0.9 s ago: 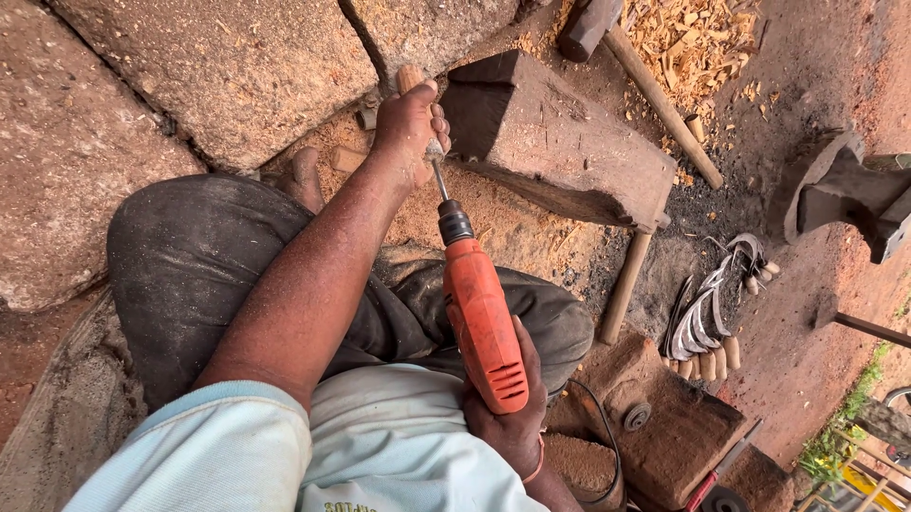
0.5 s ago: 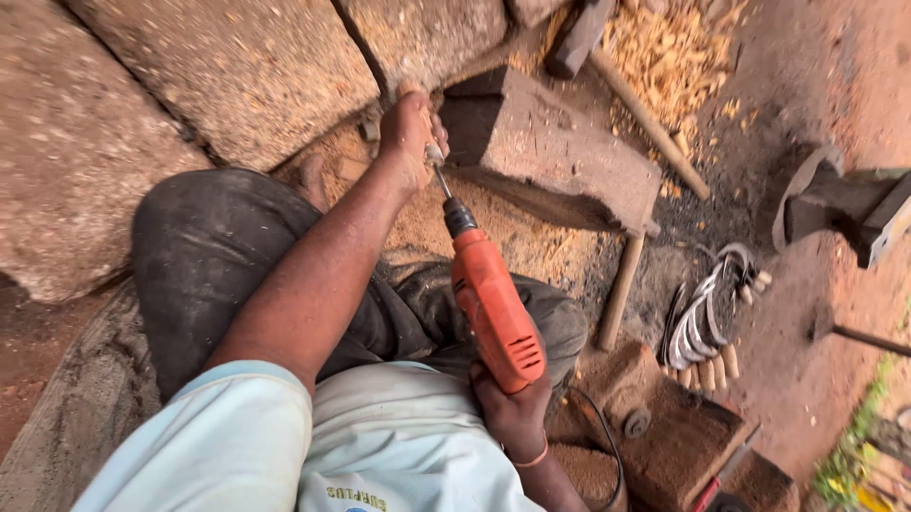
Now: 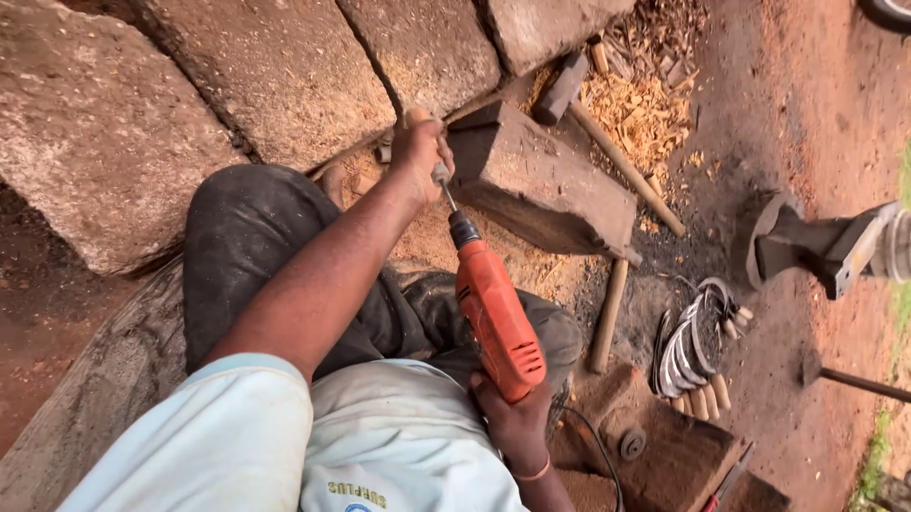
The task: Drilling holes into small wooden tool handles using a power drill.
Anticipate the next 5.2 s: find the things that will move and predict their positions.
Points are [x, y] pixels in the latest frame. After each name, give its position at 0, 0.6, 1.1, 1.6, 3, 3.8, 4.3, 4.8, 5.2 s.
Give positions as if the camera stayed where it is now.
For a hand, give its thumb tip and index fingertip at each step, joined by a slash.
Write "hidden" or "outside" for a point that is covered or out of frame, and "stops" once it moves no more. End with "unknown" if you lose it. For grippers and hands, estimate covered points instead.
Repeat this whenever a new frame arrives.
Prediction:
orange power drill: [494, 306] [489, 307] [485, 305] [485, 303] [487, 292] [480, 283] stops
small wooden tool handle: [428, 144] [427, 162] [423, 153] [424, 154] [425, 146] [421, 153] [427, 155] stops
left hand: [436, 121]/[438, 121] [440, 143]/[437, 153] [438, 139]/[433, 145] [439, 139]/[434, 141] [440, 131]/[436, 137] [442, 140]/[438, 145] [442, 135]/[441, 139] [448, 143]/[446, 149] [445, 144]/[442, 148]
right hand: [477, 378]/[485, 361] [481, 371]/[510, 317] [486, 371]/[519, 309] [484, 366]/[521, 305] [489, 352]/[521, 294] [485, 346]/[514, 286] [484, 349]/[506, 304] [490, 347]/[515, 288] [492, 343]/[517, 284]

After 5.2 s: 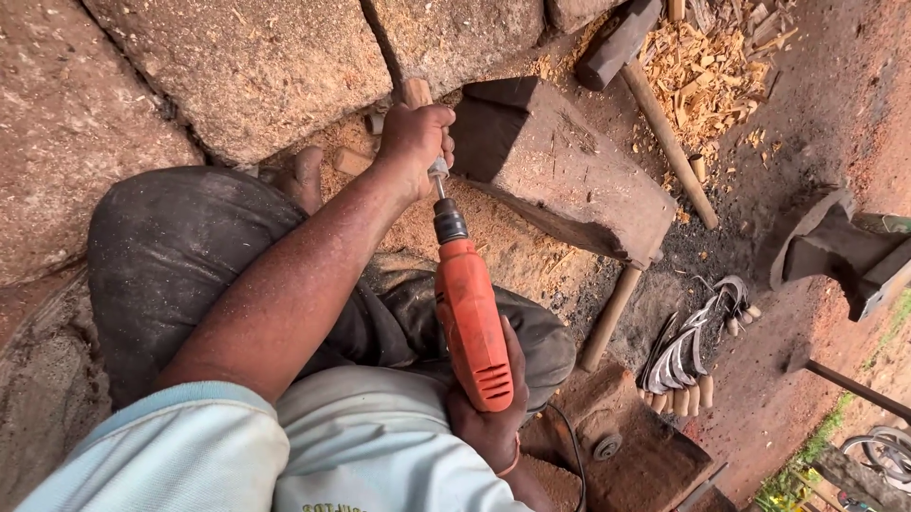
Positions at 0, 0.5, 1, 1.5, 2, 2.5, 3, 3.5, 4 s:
orange power drill: [470, 310] [483, 303] [469, 320] [466, 310] [468, 303] [488, 296] [474, 300] [469, 292] [483, 284]
small wooden tool handle: [427, 127] [429, 129] [434, 123] [440, 125] stops
left hand: [450, 114]/[445, 118] [450, 108]/[444, 111] [457, 111]/[451, 113] [463, 119]/[454, 121] [466, 120]/[459, 122] [466, 101]/[460, 108] [464, 119]/[458, 116] [473, 116]/[464, 118] [471, 113]/[466, 116]
right hand: [464, 380]/[507, 319] [461, 375]/[477, 342] [455, 394]/[501, 333] [457, 380]/[507, 321] [460, 372]/[506, 313] [461, 370]/[465, 354] [458, 370]/[502, 315] [464, 359]/[509, 300] [468, 356]/[497, 306]

